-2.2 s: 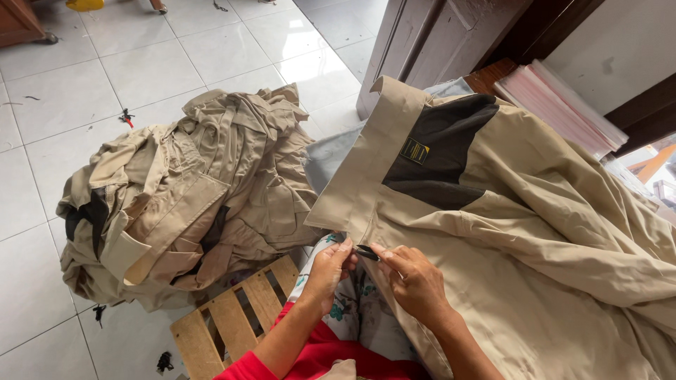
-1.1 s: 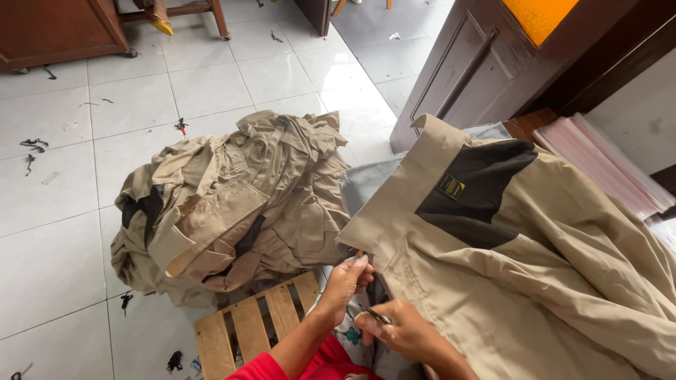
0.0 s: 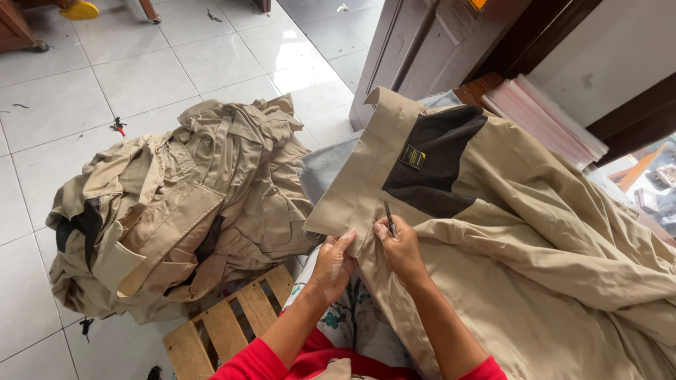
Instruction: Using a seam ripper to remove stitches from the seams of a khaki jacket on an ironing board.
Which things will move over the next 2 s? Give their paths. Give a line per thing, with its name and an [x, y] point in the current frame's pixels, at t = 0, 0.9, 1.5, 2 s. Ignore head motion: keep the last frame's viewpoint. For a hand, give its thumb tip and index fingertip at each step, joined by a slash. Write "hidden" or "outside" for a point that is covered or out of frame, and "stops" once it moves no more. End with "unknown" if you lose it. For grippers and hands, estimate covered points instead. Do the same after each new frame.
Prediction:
small black thread snips: [390, 221] [381, 250] [379, 235] [379, 229]
right hand: [378, 231]/[376, 232] [369, 251]/[366, 250] [382, 250]/[382, 231] [382, 243]/[382, 225]

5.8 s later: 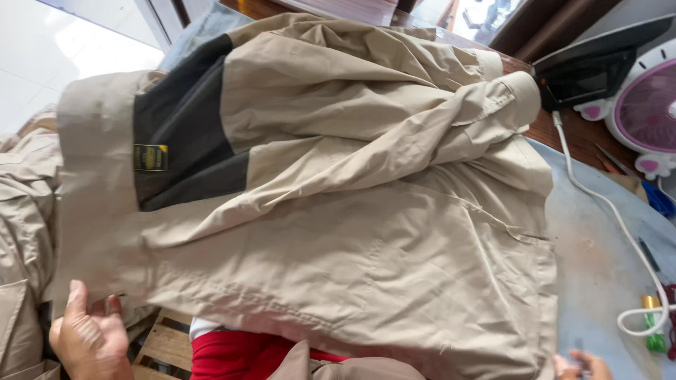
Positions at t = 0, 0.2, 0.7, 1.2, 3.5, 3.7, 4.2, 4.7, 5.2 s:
khaki jacket with black lining: [322, 190] [323, 187] [343, 161] [337, 152] [339, 150] [328, 158] [313, 168] [327, 165] [327, 168]
small black thread snips: [580, 359] [579, 278] hidden hidden hidden hidden [534, 342] [527, 290] [520, 234]
left hand: [74, 291]/[69, 293] [72, 292]/[49, 288] [315, 224]/[317, 203] [302, 200]/[291, 193] [266, 166]/[258, 149] [223, 184]/[199, 178] [198, 186]/[170, 199] [385, 240]/[387, 214] [462, 260]/[472, 242]
right hand: [577, 355]/[581, 346] [555, 282]/[549, 273] [456, 124]/[468, 141] [454, 132]/[451, 136] unknown

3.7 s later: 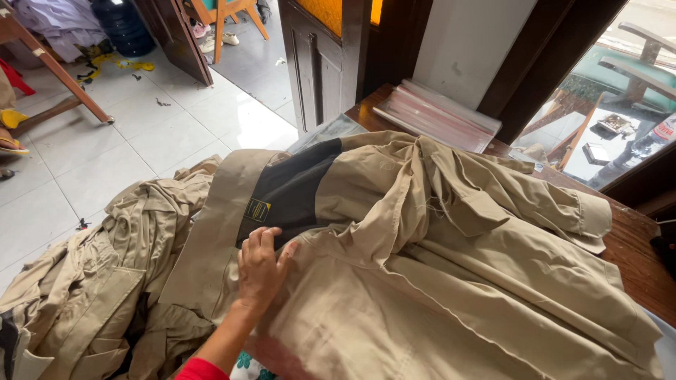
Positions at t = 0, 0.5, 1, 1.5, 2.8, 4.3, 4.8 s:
khaki jacket with black lining: [396, 256] [380, 261] [393, 266] [399, 269] [424, 273] [412, 269] [408, 270]
left hand: [300, 250]/[285, 240] [282, 244]/[259, 248] [425, 363]/[434, 335] outside outside outside outside
right hand: [634, 358]/[652, 348] outside outside outside outside outside outside

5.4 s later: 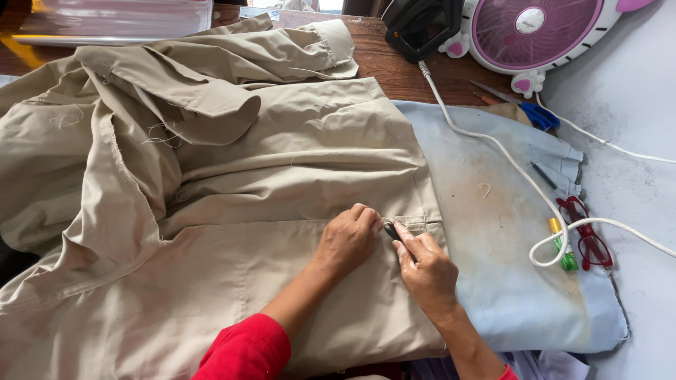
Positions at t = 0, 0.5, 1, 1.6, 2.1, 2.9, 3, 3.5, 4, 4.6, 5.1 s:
khaki jacket with black lining: [187, 213] [183, 216] [183, 216] [180, 220] [177, 222] [177, 220] [187, 214] [175, 212] [182, 212] [181, 213] [173, 216]
small black thread snips: [393, 232] [394, 231] [380, 230] [345, 226] [353, 228] [312, 228] [312, 228] [315, 224] [247, 227] [230, 220] [208, 229]
left hand: [379, 225]/[373, 230] [344, 216]/[346, 217] [347, 223]/[345, 220] [329, 207]/[330, 211] [292, 220]/[300, 224] [190, 239]/[195, 228] [203, 233]/[199, 229] [196, 226]/[192, 230] [209, 232]/[207, 230] [203, 228]/[203, 224] [166, 220]/[170, 215]
right hand: [400, 249]/[399, 228] [398, 248]/[396, 230] [382, 248]/[382, 227] [352, 241]/[347, 225] [356, 240]/[352, 222] [313, 240]/[310, 220] [313, 240]/[310, 220] [317, 237]/[312, 216] [249, 241]/[241, 221] [240, 231]/[234, 219] [220, 241]/[212, 226]

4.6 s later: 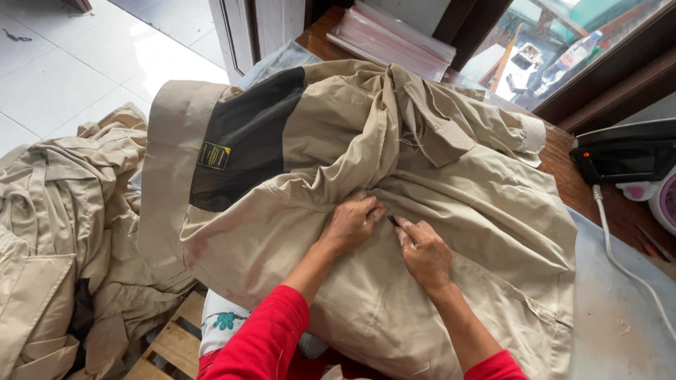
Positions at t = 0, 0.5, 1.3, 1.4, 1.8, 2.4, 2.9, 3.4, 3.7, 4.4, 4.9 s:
khaki jacket with black lining: [378, 198] [378, 197] [378, 195] [378, 193] [376, 194] [375, 193] [372, 191] [375, 195] [373, 196] [379, 196] [400, 194]
small black thread snips: [396, 223] [383, 220] [372, 208] [380, 212] [396, 230] [370, 208] [382, 205] [421, 210] [405, 182] outside [539, 277]
left hand: [384, 218]/[383, 214] [369, 197]/[371, 195] [364, 194]/[366, 192] [364, 196]/[366, 192] [363, 209]/[362, 206] [361, 196]/[357, 193] [349, 190]/[351, 194] [269, 263]/[278, 261] [350, 224]/[355, 217] [343, 213]/[348, 204] [397, 223]/[407, 213]
right hand: [399, 235]/[398, 224] [387, 234]/[387, 220] [376, 223]/[375, 214] [383, 225]/[382, 214] [388, 238]/[392, 223] [373, 219]/[375, 205] [383, 221]/[383, 207] [405, 206]/[408, 198] [398, 186]/[399, 186] outside [534, 291]/[537, 285]

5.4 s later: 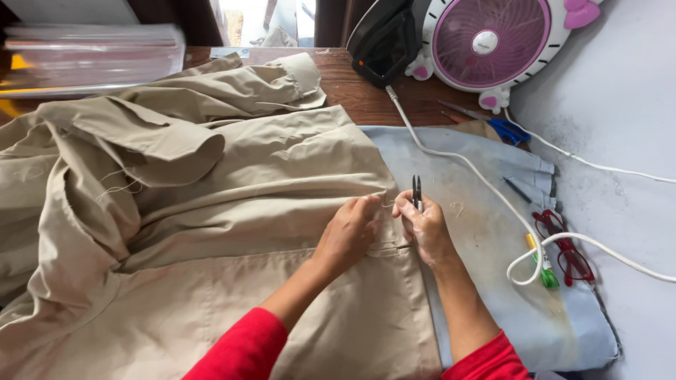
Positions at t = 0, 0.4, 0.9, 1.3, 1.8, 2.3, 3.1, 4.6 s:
khaki jacket with black lining: [169, 237] [172, 242] [132, 266] [127, 271] [140, 266] [142, 265] [152, 258] [152, 257]
small black thread snips: [416, 192] [385, 231] [381, 227] [382, 244] [392, 243] [397, 240] [389, 266] [396, 254]
left hand: [375, 233]/[378, 210] [378, 210]/[380, 207] [321, 291]/[326, 288] [318, 298]/[320, 296] [371, 261]/[368, 254] [374, 269]/[370, 256] [364, 261]/[362, 261] [374, 255]/[370, 259]
right hand: [399, 204]/[395, 214] [371, 257]/[371, 259] [369, 246]/[369, 255] [373, 261]/[370, 256] [383, 257]/[380, 264] [395, 252]/[390, 241] [396, 283]/[392, 261] [396, 267]/[393, 248]

